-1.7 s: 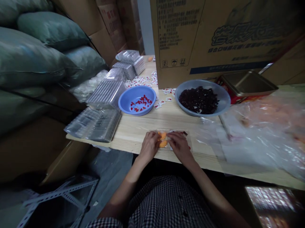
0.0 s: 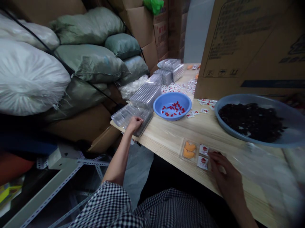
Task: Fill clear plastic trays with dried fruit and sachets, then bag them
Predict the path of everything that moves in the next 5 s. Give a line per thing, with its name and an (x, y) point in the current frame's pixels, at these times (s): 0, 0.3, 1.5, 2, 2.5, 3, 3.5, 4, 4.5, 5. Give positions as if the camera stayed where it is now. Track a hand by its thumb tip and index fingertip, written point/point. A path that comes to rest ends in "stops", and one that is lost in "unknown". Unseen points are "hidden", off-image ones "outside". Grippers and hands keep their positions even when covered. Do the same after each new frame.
left hand: (143, 121)/(142, 123) (143, 122)/(143, 123) (145, 123)/(144, 126) (145, 122)/(144, 126) (144, 122)/(145, 126) (144, 122)/(145, 126) (145, 125)/(145, 128) (143, 128)/(143, 131) stops
right hand: (211, 163)/(209, 156) (211, 163)/(209, 157) (144, 119)/(143, 119) (147, 119)/(143, 119) (148, 120)/(143, 119) (147, 120)/(142, 119) (143, 121)/(143, 120) stops

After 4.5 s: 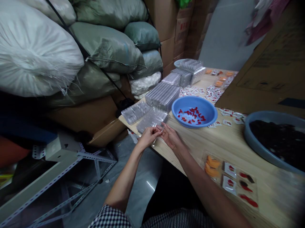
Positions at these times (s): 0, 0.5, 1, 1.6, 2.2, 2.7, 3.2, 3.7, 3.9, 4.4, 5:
clear plastic lid: (153, 122) (154, 122) (154, 121) (154, 121) (161, 126) (210, 140) (210, 145) (212, 145) (210, 144) (205, 143) (157, 121)
left hand: (162, 132)/(161, 136) (163, 133)/(160, 136) (161, 131)/(159, 135) (162, 133)/(159, 137) (170, 143)/(168, 146) (216, 167)/(210, 166) (219, 169)/(214, 170) (224, 170)/(214, 172) (220, 168)/(212, 171) (212, 167)/(209, 167) (157, 125)/(156, 124)
right hand: (163, 124)/(162, 123) (163, 124)/(162, 123) (162, 126)/(161, 124) (160, 128)/(161, 125) (174, 130)/(166, 125) (217, 150)/(196, 142) (219, 153)/(198, 145) (220, 154)/(199, 147) (218, 154)/(198, 146) (214, 151)/(194, 142) (162, 130)/(160, 124)

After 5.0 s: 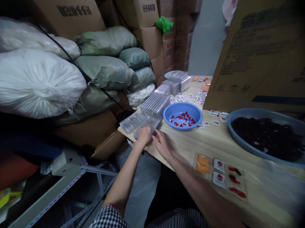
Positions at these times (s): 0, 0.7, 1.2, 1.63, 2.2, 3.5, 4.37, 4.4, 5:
clear tray with fruit and sachets: (219, 172) (219, 172) (219, 172) (219, 168) (227, 183) (212, 166) (238, 176) (240, 176) (252, 195)
orange dried fruit piece: (203, 160) (203, 160) (203, 160) (205, 159) (208, 170) (196, 161) (217, 167) (219, 169) (224, 182)
orange dried fruit piece: (202, 168) (202, 168) (202, 168) (203, 166) (208, 180) (198, 173) (221, 181) (223, 183) (230, 199)
clear plastic lid: (150, 128) (180, 134) (223, 172) (219, 168) (227, 183) (212, 166) (239, 176) (240, 176) (253, 195)
left hand: (151, 132)/(150, 131) (167, 144)/(166, 148) (205, 160)/(203, 154) (202, 154)/(200, 150) (212, 166)/(208, 160) (204, 168)/(203, 160) (230, 176)/(226, 167) (233, 177)/(228, 168) (238, 191)/(232, 180)
right hand: (153, 136)/(153, 130) (189, 139)/(195, 121) (254, 182)/(251, 178) (244, 173)/(243, 168) (259, 187)/(252, 176) outside outside outside (300, 204)/(294, 203)

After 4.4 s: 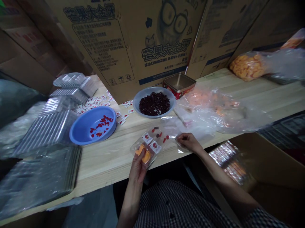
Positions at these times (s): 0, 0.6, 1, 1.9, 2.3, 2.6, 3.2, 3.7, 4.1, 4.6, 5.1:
clear tray with fruit and sachets: (151, 144) (158, 150) (152, 148) (158, 153) (153, 149) (149, 150) (157, 156) (158, 154) stops
orange dried fruit piece: (140, 149) (145, 156) (141, 153) (148, 158) (142, 156) (137, 155) (146, 160) (147, 156) (149, 157) (150, 155) (148, 151)
orange dried fruit piece: (146, 156) (152, 164) (147, 160) (154, 166) (149, 163) (145, 162) (151, 169) (151, 165) (153, 166) (153, 164) (150, 161)
clear plastic lid: (151, 143) (158, 150) (152, 147) (158, 153) (153, 149) (149, 149) (157, 156) (158, 154) stops
clear plastic bag: (177, 133) (173, 129) (171, 132) (172, 133) (172, 133) (171, 134) (173, 136) (173, 137) (176, 139) (176, 141) (175, 142)
left hand: (146, 149)/(145, 143) (150, 157)/(148, 150) (145, 153)/(146, 147) (153, 159)/(150, 152) (146, 156)/(145, 150) (142, 156)/(143, 149) (151, 161)/(149, 154) (152, 158)/(151, 151) (154, 159)/(152, 153) (155, 160)/(155, 153) (153, 156)/(153, 151)
right hand: (177, 139)/(179, 141) (173, 134)/(173, 135) (168, 139)/(169, 141) (168, 135)/(169, 137) (170, 135)/(169, 136) (166, 138)/(168, 139) (169, 139)/(169, 139) (168, 140)/(166, 142) (172, 136)/(172, 138) (173, 134)/(174, 135) (172, 135)/(173, 135)

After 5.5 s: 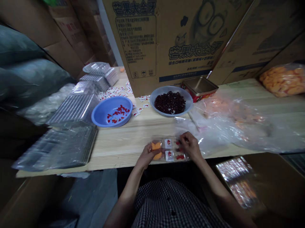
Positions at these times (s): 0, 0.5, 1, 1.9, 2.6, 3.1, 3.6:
clear tray with fruit and sachets: (169, 150) (172, 152) (176, 153) (171, 147) (160, 141) (160, 143) (203, 159)
orange dried fruit piece: (156, 146) (160, 150) (164, 152) hidden hidden hidden hidden
orange dried fruit piece: (157, 156) (164, 160) (169, 162) hidden hidden hidden hidden
clear plastic lid: (169, 149) (172, 151) (176, 153) (171, 146) (160, 140) (160, 142) (203, 159)
clear plastic bag: (188, 142) (186, 141) (189, 141) (176, 140) (160, 138) (160, 140) (205, 155)
left hand: (163, 150)/(161, 146) (167, 151)/(165, 149) (172, 154)/(169, 149) (160, 162)/(161, 160) (154, 166)/(156, 153) (155, 164)/(160, 159) (193, 165)/(203, 159)
right hand: (182, 138)/(181, 141) (190, 149)/(189, 149) (185, 149)/(184, 146) (156, 152)/(152, 154) (164, 167)/(158, 157) (167, 165)/(160, 158) (215, 179)/(206, 163)

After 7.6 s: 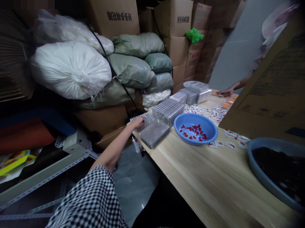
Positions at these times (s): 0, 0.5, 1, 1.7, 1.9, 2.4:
empty clear plastic tray: (145, 120) (147, 120) (186, 149) (218, 196) (221, 197) (221, 197)
left hand: (144, 124)/(144, 125) (140, 119)/(141, 119) (173, 132)/(172, 136) (200, 138)/(200, 135) (196, 141)/(199, 141) (195, 131)/(194, 130)

